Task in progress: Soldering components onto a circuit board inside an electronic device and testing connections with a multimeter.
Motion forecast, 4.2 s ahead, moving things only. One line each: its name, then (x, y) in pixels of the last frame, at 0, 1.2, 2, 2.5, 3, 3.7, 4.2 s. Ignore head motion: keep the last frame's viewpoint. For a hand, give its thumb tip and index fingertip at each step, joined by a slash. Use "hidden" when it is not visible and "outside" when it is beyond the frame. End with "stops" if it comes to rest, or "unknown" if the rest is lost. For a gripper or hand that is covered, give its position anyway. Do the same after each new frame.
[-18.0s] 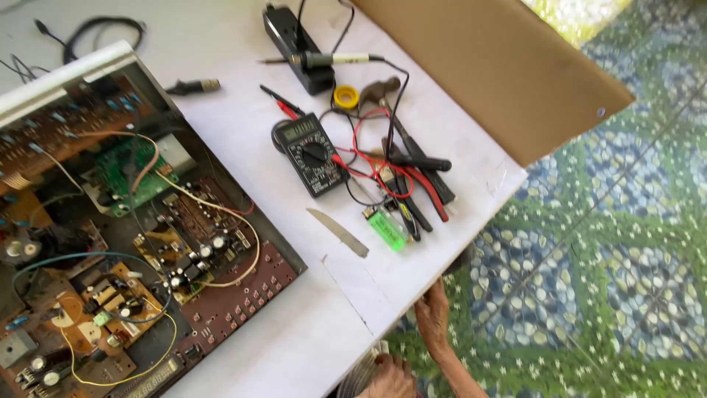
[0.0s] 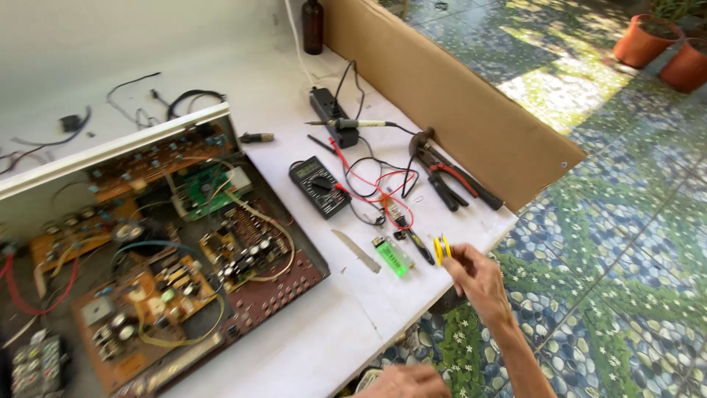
yellow solder wire spool: (442, 250) outside outside outside outside outside outside
left hand: outside/(438, 381) outside outside outside outside outside outside
right hand: (445, 269)/(440, 265) outside outside outside outside outside outside

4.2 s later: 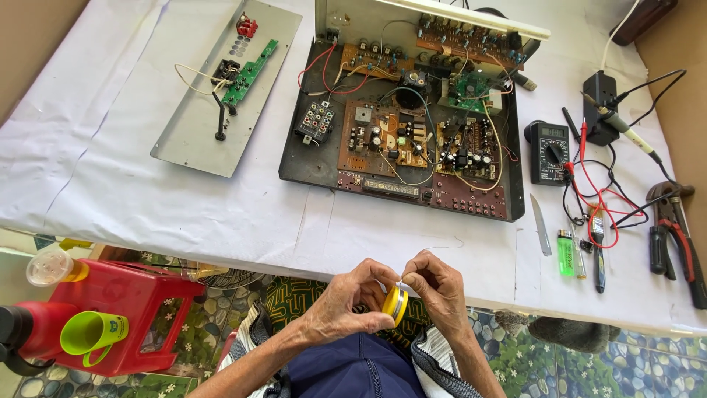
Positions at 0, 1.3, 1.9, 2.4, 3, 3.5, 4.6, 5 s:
yellow solder wire spool: (395, 305) (390, 295) (376, 275) (380, 279) (408, 310) (468, 337) (651, 232) (653, 243)
left hand: (395, 323)/(399, 277) (390, 303)/(395, 282) (375, 280)/(377, 256) (382, 289)/(383, 270) (384, 333)/(402, 299) (426, 340)/(453, 313) (373, 280)/(373, 237) (371, 278)/(376, 238)
right hand: (404, 277)/(403, 279) (402, 282)/(402, 281) (380, 291)/(381, 291) (389, 294)/(388, 290) (399, 311)/(405, 305) (458, 327)/(437, 305) (609, 233)/(627, 227) (608, 241)/(645, 228)

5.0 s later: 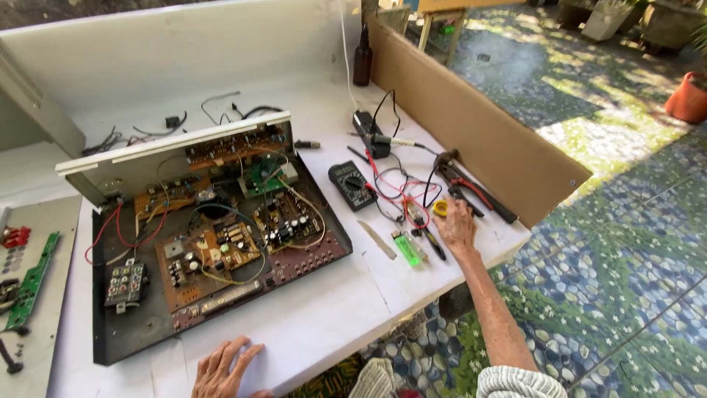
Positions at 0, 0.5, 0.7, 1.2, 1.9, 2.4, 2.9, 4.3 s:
right hand: (435, 216)/(446, 194) (427, 197)/(434, 191) (416, 191)/(430, 187) (413, 178)/(412, 169) (416, 232)/(414, 227) (406, 246)/(402, 239) (420, 247)/(422, 233) (391, 197)/(404, 193)

